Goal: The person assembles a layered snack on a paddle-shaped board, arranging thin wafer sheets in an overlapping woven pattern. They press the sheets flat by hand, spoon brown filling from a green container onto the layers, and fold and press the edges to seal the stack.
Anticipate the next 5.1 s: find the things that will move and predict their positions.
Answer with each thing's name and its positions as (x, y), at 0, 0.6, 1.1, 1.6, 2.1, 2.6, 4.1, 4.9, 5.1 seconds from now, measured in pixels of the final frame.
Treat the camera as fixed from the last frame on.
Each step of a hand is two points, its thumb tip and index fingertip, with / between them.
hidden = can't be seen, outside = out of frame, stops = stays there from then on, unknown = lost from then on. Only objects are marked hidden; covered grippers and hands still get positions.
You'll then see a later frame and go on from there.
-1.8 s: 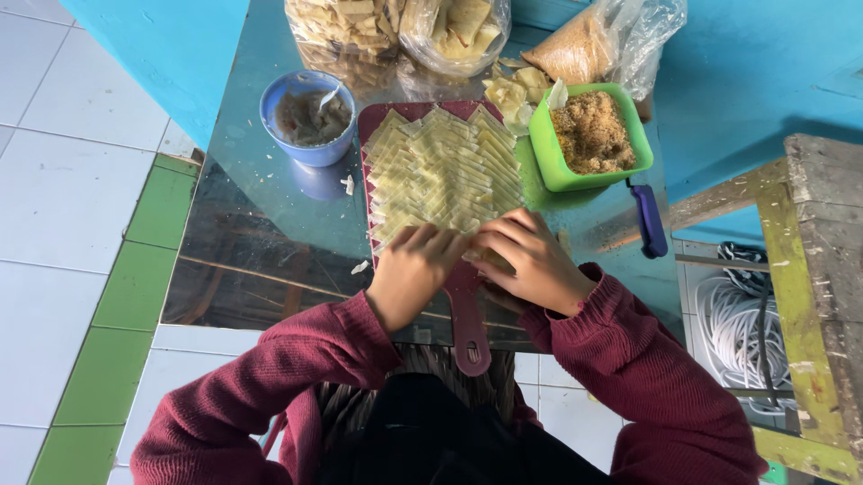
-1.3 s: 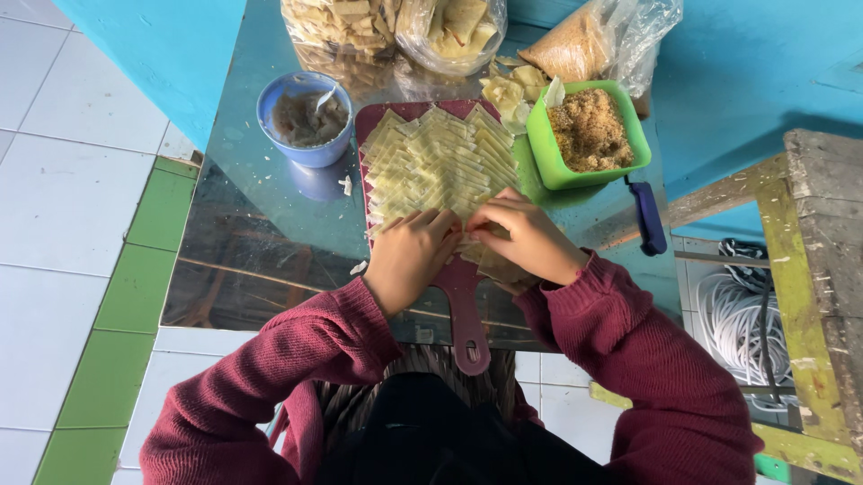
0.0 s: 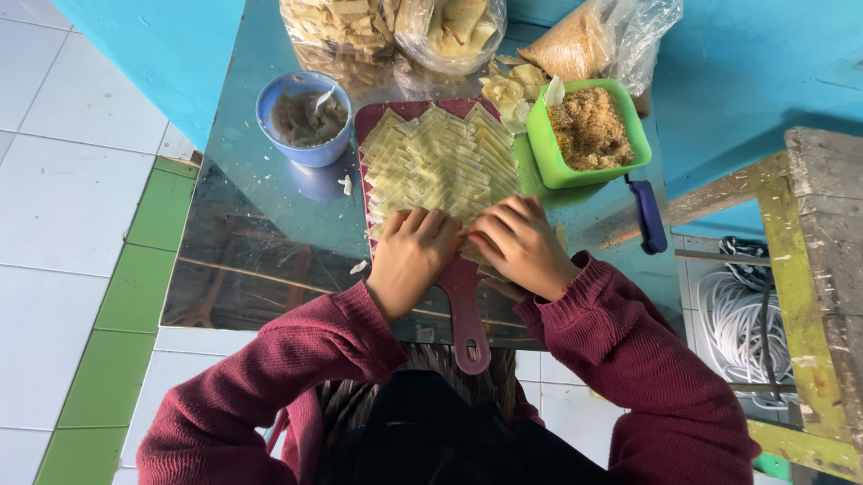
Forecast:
small rolled pastry wrapper: (465, 233) (463, 227) (459, 220) (449, 209) (556, 166) stops
small rolled pastry wrapper: hidden hidden hidden hidden hidden (458, 204) (458, 204) (475, 194) (485, 190)
left hand: (460, 239)/(451, 227) (440, 238)/(447, 219) (436, 245)/(442, 211) (421, 232)/(430, 199) (423, 231)/(428, 211) (426, 223)/(430, 200) (444, 199)/(419, 176) (456, 197)/(454, 183) (451, 207)/(467, 179)
right hand: (475, 240)/(477, 233) (473, 230)/(476, 223) (477, 234)/(467, 220) (469, 223)/(457, 204) (569, 169)/(556, 153) (579, 136)/(581, 131) (465, 184)/(464, 177) (497, 181)/(504, 171) (502, 176)/(508, 167)

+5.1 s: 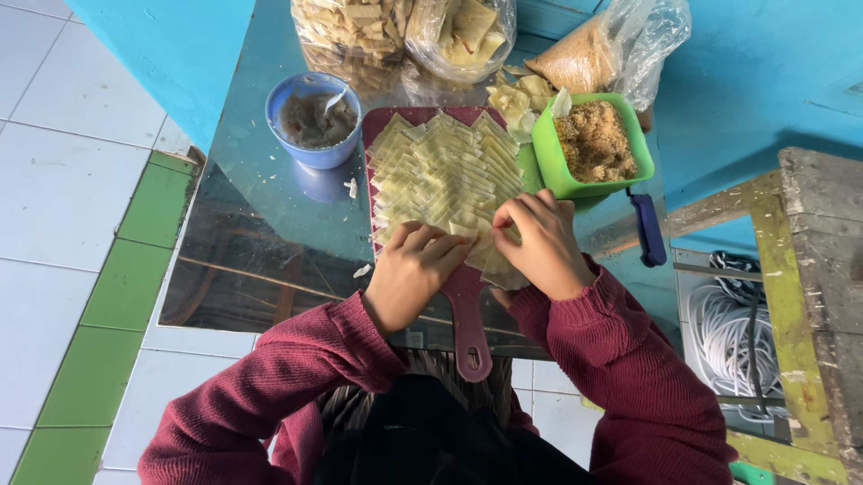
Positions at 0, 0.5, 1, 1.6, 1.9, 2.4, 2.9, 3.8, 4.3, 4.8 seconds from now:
small rolled pastry wrapper: (480, 242) (476, 239) (471, 240) (469, 240) (466, 233) (472, 237) (468, 232) (470, 225) (472, 211) (552, 208)
left hand: (448, 265)/(464, 241) (448, 263)/(464, 240) (446, 264)/(464, 238) (460, 246)/(449, 238) (462, 239)/(454, 231) (461, 250)/(462, 233) (455, 238)/(460, 223) (451, 238)/(462, 212) (454, 242)/(462, 225) (454, 242)/(462, 226)
right hand: (496, 234)/(502, 228) (490, 236)/(484, 225) (494, 252)/(478, 236) (479, 242)/(479, 235) (478, 241)/(479, 232) (482, 246)/(482, 237) (480, 234)/(481, 229) (485, 226)/(481, 218) (485, 214)/(481, 201) (607, 180)/(592, 167)

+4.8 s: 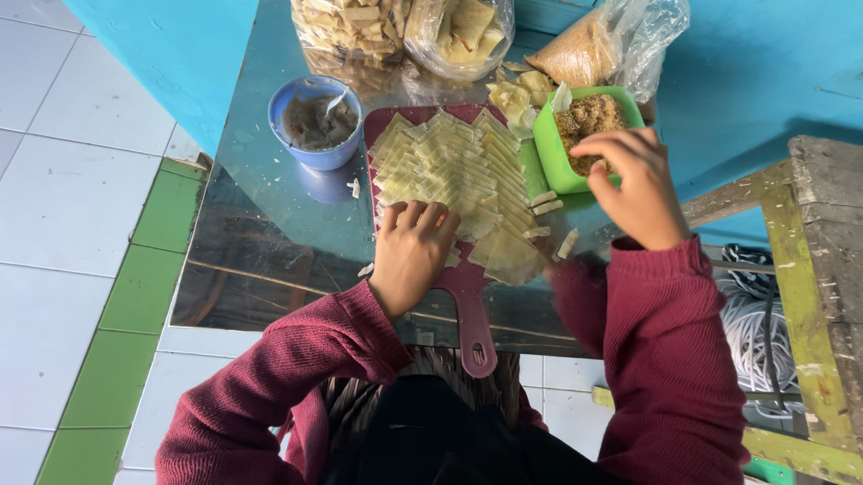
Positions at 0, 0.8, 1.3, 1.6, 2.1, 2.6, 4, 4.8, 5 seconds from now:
left hand: (444, 234)/(451, 217) (438, 229)/(438, 211) (446, 229)/(425, 215) (446, 228)/(421, 214) (450, 220)/(418, 210) (450, 224)/(432, 216) (453, 233)/(447, 216) (448, 242)/(458, 226) (444, 236)/(449, 221)
right hand: (596, 165)/(580, 154) (588, 154)/(590, 151) (496, 179)/(501, 177) (464, 225)/(459, 214) (467, 215)/(466, 212) (495, 217)/(504, 209) (484, 226)/(472, 219) (483, 238)/(476, 224) (476, 247)/(477, 228)

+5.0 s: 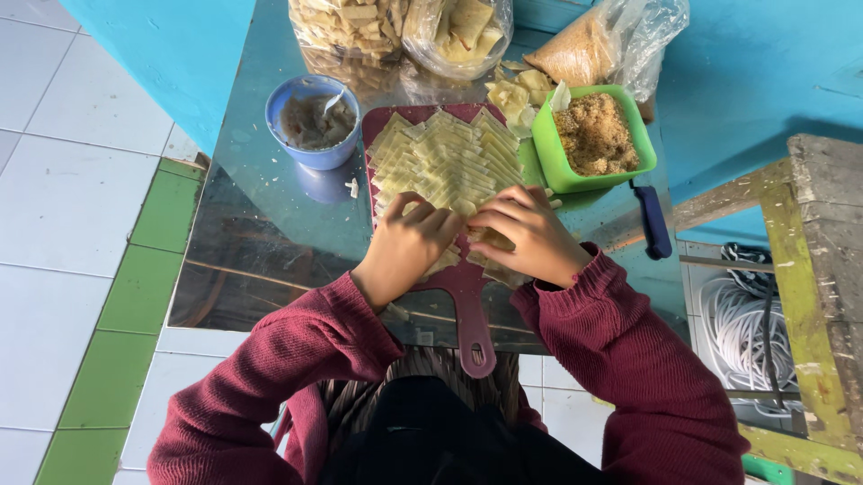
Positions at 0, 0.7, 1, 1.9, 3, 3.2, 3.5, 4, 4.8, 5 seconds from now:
small rolled pastry wrapper: (467, 222) (460, 217) (467, 222) (463, 216) (510, 180) (567, 215) stops
left hand: (443, 234)/(449, 220) (454, 222)/(451, 213) (451, 234)/(455, 221) (453, 223)/(451, 210) (433, 232)/(440, 219) (430, 233)/(436, 211) (435, 232)/(443, 213) (421, 220)/(416, 206) (455, 225)/(425, 207) (455, 219)/(427, 205)
right hand: (475, 245)/(476, 226) (472, 221)/(473, 214) (474, 234)/(477, 224) (473, 223)/(473, 214) (519, 186)/(519, 174) (582, 170)/(575, 161) (582, 162)/(586, 152) (586, 135)/(585, 138) (462, 218)/(454, 207) (461, 216)/(457, 209)

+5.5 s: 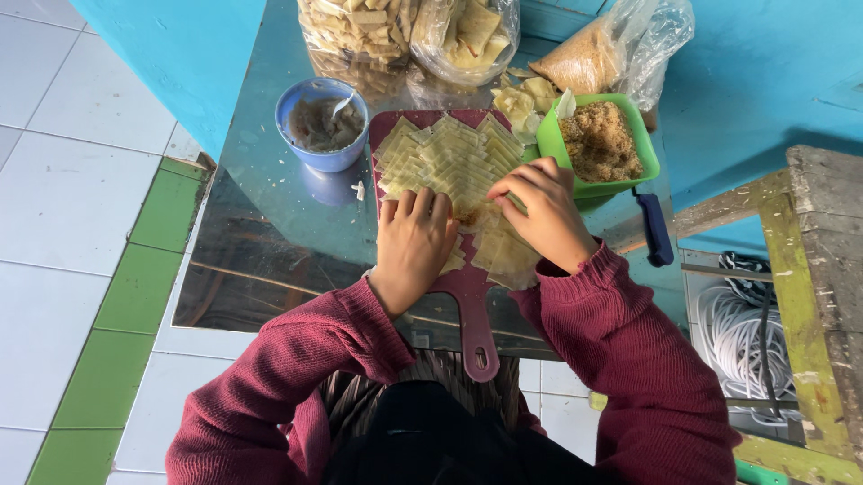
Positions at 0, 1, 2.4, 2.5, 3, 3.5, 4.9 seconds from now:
small rolled pastry wrapper: (468, 214) (474, 212) (467, 214) (467, 212) (472, 207) (482, 214) (487, 211)
left hand: (454, 224)/(442, 211) (456, 230)/(462, 211) (461, 212)/(454, 204) (463, 211)/(454, 203) (472, 213)/(457, 205) (466, 221)/(472, 208) (480, 214)/(475, 204)
right hand: (497, 203)/(497, 200) (481, 213)/(483, 202) (469, 230)/(478, 211) (468, 222)/(477, 210) (480, 211)/(481, 204) (488, 220)/(491, 211) (494, 215)/(495, 207)

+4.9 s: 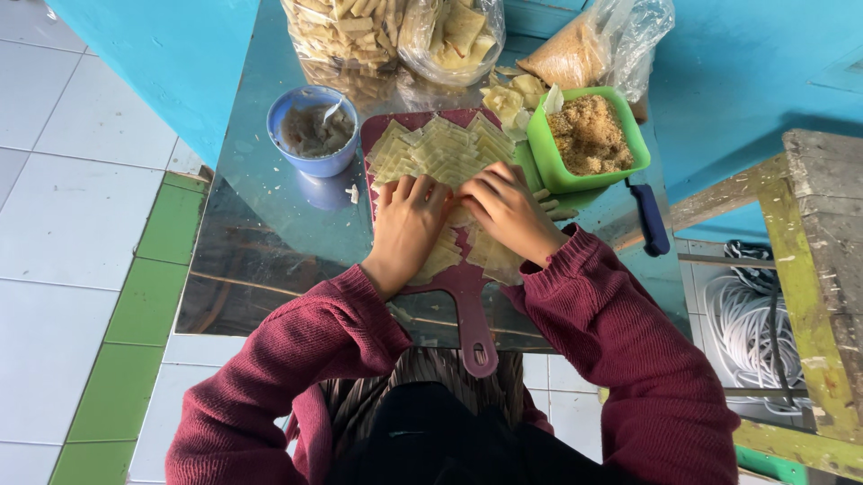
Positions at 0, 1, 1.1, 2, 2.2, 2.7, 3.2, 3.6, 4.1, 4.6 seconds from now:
small rolled pastry wrapper: (456, 199) (474, 182) (493, 183) (609, 209) stops
left hand: (449, 204)/(445, 193) (447, 229)/(454, 219) (446, 231)/(453, 222) (456, 237)/(465, 223) (457, 236)/(465, 223) (459, 227)/(446, 215) (471, 225)/(445, 214) (474, 223)/(442, 210) (475, 221)/(462, 209) (481, 230)/(478, 218)
right hand: (464, 204)/(464, 195) (478, 193)/(479, 178) (501, 187)/(495, 175) (589, 167)/(590, 159) (596, 159)/(596, 156) (561, 156)/(563, 156) (481, 220)/(475, 210) (481, 216)/(482, 210) (509, 208)/(513, 199) (494, 206)/(495, 200)

